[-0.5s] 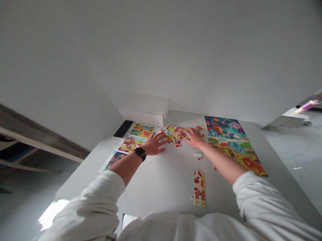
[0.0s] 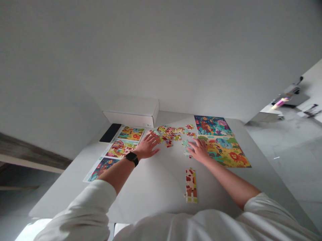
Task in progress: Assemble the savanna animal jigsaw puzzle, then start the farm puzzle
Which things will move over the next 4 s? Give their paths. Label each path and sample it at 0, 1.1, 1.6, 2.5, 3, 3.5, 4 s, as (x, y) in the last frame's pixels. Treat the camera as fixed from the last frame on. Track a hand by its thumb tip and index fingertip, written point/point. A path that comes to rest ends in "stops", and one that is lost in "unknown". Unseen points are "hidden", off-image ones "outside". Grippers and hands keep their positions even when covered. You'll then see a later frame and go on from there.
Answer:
left hand: (158, 149)/(162, 141) (159, 157)/(162, 152) (155, 157)/(159, 150) (154, 158)/(159, 154) (160, 152)/(162, 148) (165, 148)/(168, 143) (162, 156)/(166, 152)
right hand: (188, 149)/(187, 144) (177, 133)/(177, 128) (180, 142)/(179, 137) (170, 143)/(171, 139) (181, 146)/(180, 142) (183, 147)/(181, 142) (182, 149)/(178, 146)

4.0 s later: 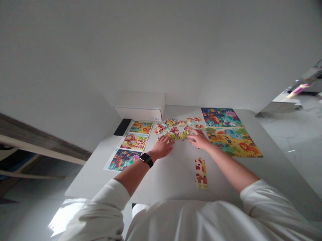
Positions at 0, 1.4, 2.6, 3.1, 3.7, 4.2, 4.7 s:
yellow-green puzzle piece: (183, 136) (183, 136) (199, 148) (199, 149) (199, 150) (197, 149) (199, 152)
left hand: (171, 147)/(175, 143) (181, 160)/(186, 155) (194, 153)/(199, 147) (197, 159)/(200, 151) (198, 161)/(200, 153) (194, 158)/(198, 149) (196, 161)/(199, 154)
right hand: (190, 140)/(186, 137) (190, 138)/(186, 133) (201, 148)/(198, 146) (202, 149)/(200, 147) (202, 150)/(200, 149) (202, 152)/(198, 149) (203, 154)/(199, 150)

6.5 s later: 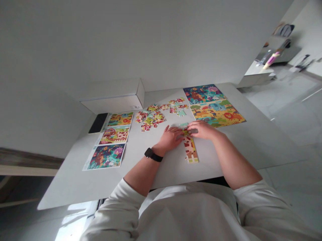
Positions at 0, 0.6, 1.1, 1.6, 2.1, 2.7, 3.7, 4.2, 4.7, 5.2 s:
left hand: (183, 138)/(186, 135) (183, 138)/(185, 136) (184, 140)/(186, 134) (185, 144)/(185, 130) (186, 148)/(185, 130) (179, 134)/(176, 125) (180, 134)/(178, 125) (172, 129)/(176, 125) (172, 131)/(176, 128) (156, 122)/(158, 117)
right hand: (191, 134)/(186, 132) (190, 133)/(186, 132) (191, 133)/(187, 133) (186, 139)/(183, 130) (186, 137)/(182, 129) (186, 138)/(182, 129) (186, 137)/(183, 128) (188, 127)/(184, 123) (189, 126)/(185, 125) (191, 123)/(188, 123)

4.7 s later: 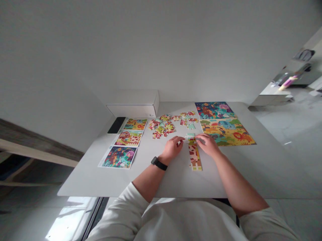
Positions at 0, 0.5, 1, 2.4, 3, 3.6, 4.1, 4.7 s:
brown and yellow fence puzzle piece: hidden hidden hidden hidden hidden (182, 116) (192, 133) (187, 147)
left hand: (181, 142)/(185, 140) (168, 132)/(170, 128) (154, 135)/(153, 132) (156, 137)/(161, 132) (160, 138)/(163, 134) (164, 140)/(165, 134) (162, 135)/(163, 132) (186, 157)/(187, 147)
right hand: (197, 140)/(194, 138) (200, 138)/(197, 137) (198, 136)/(194, 135) (178, 133)/(175, 130) (182, 120)/(181, 118) (181, 119)/(180, 117) (193, 133)/(194, 129) (189, 148)/(186, 141)

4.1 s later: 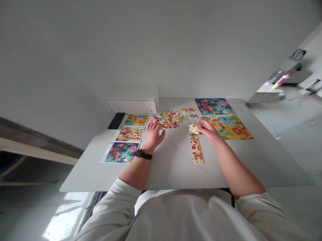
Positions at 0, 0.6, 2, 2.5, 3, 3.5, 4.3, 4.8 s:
brown and yellow fence puzzle piece: (194, 129) (189, 142) (188, 159) (189, 159) (193, 156) (190, 157) stops
left hand: (164, 130)/(165, 127) (188, 151)/(189, 141) (187, 165)/(192, 159) (188, 163)/(193, 160) (190, 160)/(195, 157) (183, 142)/(185, 141) (167, 136)/(168, 135) (164, 134)/(167, 133)
right hand: (196, 128)/(196, 124) (191, 143)/(188, 136) (195, 134)/(193, 132) (195, 139)/(192, 136) (195, 139)/(193, 135) (198, 136)/(195, 133) (197, 139)/(195, 137) (192, 116)/(190, 117)

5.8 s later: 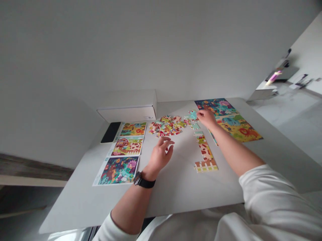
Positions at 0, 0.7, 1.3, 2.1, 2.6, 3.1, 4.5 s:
brown and yellow fence puzzle piece: (193, 115) (191, 144) (186, 148) (193, 154) (193, 159) (190, 166) (193, 166)
left hand: (172, 146)/(175, 144) (182, 141)/(178, 137) (187, 149)/(179, 148) (192, 162)/(191, 152) (192, 165)/(195, 158) (189, 172)/(194, 166) (196, 172)/(199, 168)
right hand: (197, 113)/(196, 116) (197, 143)/(192, 142) (198, 148)/(193, 141) (196, 151)/(195, 149) (200, 143)/(199, 137) (201, 142)/(200, 136) (204, 146)/(200, 145)

